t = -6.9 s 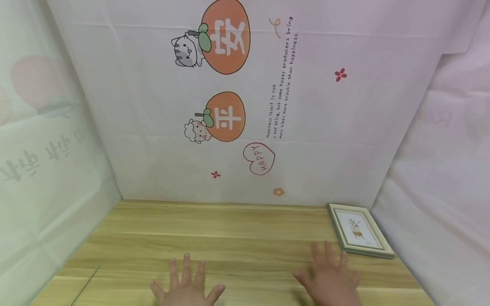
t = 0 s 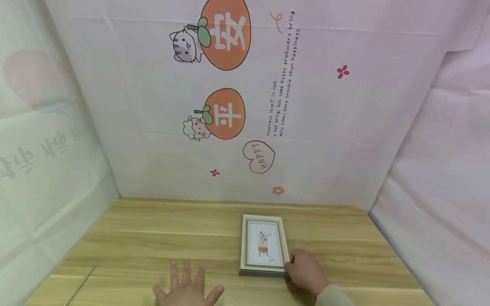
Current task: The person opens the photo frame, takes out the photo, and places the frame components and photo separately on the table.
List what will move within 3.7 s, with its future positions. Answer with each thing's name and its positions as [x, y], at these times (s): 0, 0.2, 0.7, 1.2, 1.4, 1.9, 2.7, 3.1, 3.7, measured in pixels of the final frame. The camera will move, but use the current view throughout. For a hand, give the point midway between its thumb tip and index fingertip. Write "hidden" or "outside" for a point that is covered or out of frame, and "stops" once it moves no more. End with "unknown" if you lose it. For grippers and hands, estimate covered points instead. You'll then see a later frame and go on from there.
small photo frame with plant picture: [263, 245] [260, 247] [252, 255] [250, 261] [250, 262] [250, 268] stops
left hand: [216, 278] [216, 278] [223, 283] [232, 280] [230, 286] stops
right hand: [294, 267] [291, 269] [284, 278] [284, 284] [283, 286] [284, 293] stops

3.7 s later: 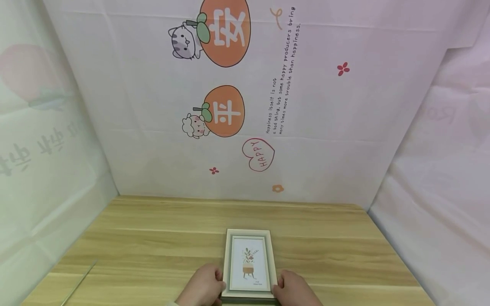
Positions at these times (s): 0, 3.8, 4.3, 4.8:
right hand: [281, 288] [316, 272] unknown

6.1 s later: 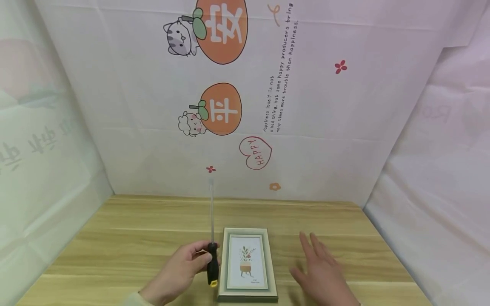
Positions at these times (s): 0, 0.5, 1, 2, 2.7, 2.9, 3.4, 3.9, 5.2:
black-handled screwdriver: [212, 237] [235, 235] [248, 237] [257, 244] [249, 243] [242, 237] [239, 236] [240, 236] [321, 245]
left hand: [221, 249] [242, 248] [254, 252] [263, 262] [257, 253] [253, 248] [252, 246] [256, 249] [211, 249]
right hand: [301, 249] [280, 235] [261, 235] [259, 238] [257, 248] [253, 262] [253, 269] [258, 266] [339, 267]

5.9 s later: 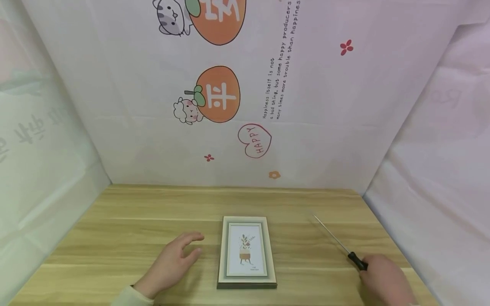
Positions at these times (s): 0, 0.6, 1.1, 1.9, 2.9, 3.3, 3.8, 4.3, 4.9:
left hand: [209, 243] [211, 247] [210, 249] [225, 254] [228, 255] [227, 252] [227, 252] [227, 254] [227, 249]

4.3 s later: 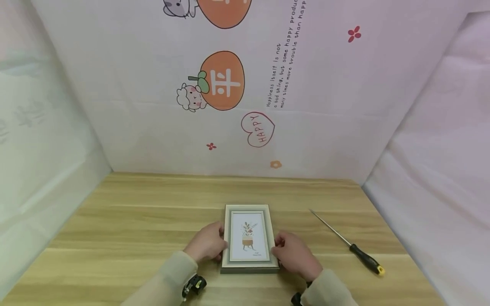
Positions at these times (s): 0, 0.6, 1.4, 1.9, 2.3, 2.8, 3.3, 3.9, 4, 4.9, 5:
small photo frame with plant picture: [249, 238] [251, 236] [252, 234] [251, 231] [247, 230] [241, 227] stops
left hand: [230, 242] [230, 237] [232, 244] [231, 244] [232, 244] [234, 247] [241, 251] [243, 251] [243, 250] [244, 210] [244, 210]
right hand: [279, 249] [280, 237] [277, 228] [271, 222] [261, 218] [251, 211] [240, 211] stops

